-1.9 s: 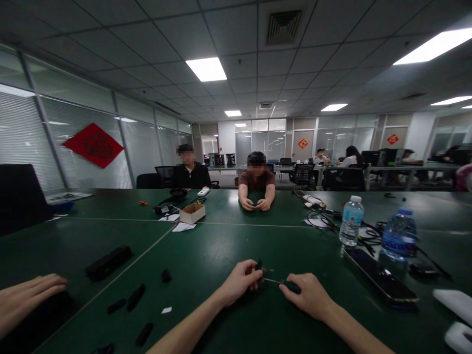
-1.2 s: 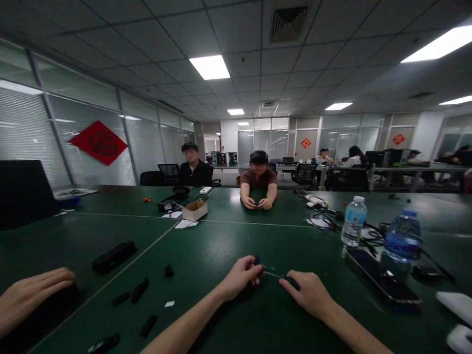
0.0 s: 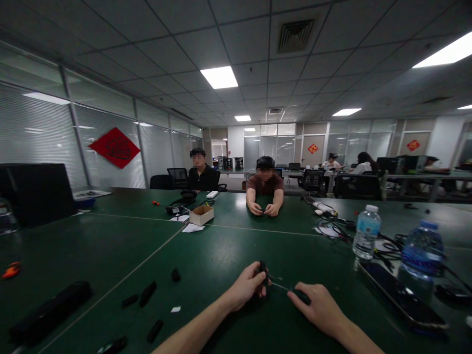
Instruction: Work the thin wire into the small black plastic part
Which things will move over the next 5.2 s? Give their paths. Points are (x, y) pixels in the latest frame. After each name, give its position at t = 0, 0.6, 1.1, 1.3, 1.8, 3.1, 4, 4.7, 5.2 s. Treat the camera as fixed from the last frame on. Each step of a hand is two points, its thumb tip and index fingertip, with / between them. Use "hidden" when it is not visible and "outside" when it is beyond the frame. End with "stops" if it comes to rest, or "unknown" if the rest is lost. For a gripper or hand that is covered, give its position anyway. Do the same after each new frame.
left hand: (266, 271)/(269, 272) (268, 274)/(271, 274) (270, 276)/(272, 276) (270, 277)/(272, 275) (271, 279)/(272, 276) stops

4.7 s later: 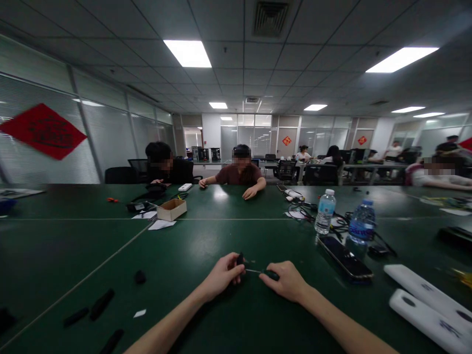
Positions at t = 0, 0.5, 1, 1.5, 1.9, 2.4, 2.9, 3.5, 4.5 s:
right hand: (264, 276)/(268, 279) (264, 278)/(270, 277) (264, 276)/(270, 277) (264, 277)/(269, 277) (264, 276)/(269, 278) (262, 275)/(267, 280) (263, 276)/(267, 280) (263, 275)/(266, 280) (265, 266)/(267, 271)

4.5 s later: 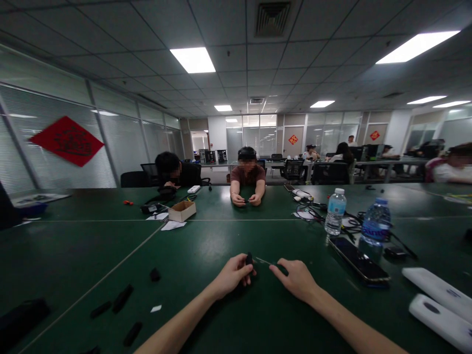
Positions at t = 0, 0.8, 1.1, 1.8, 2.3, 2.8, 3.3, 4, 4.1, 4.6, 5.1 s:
left hand: (253, 265)/(256, 264) (255, 269)/(256, 265) (252, 263)/(255, 262) (250, 261)/(251, 254) (251, 264)/(253, 258) (250, 263)/(251, 259) (250, 263)/(252, 259) (250, 263)/(252, 260) (250, 262)/(252, 260) (253, 268)/(254, 264) (249, 259)/(252, 257)
right hand: (274, 266)/(275, 271) (276, 262)/(276, 267) (272, 273)/(276, 278) (272, 272)/(276, 277) (271, 275)/(274, 279) (271, 273)/(272, 276) (272, 276)/(272, 280) (270, 274)/(274, 278) (270, 273)/(274, 278) (275, 263)/(276, 267) (271, 272)/(274, 276)

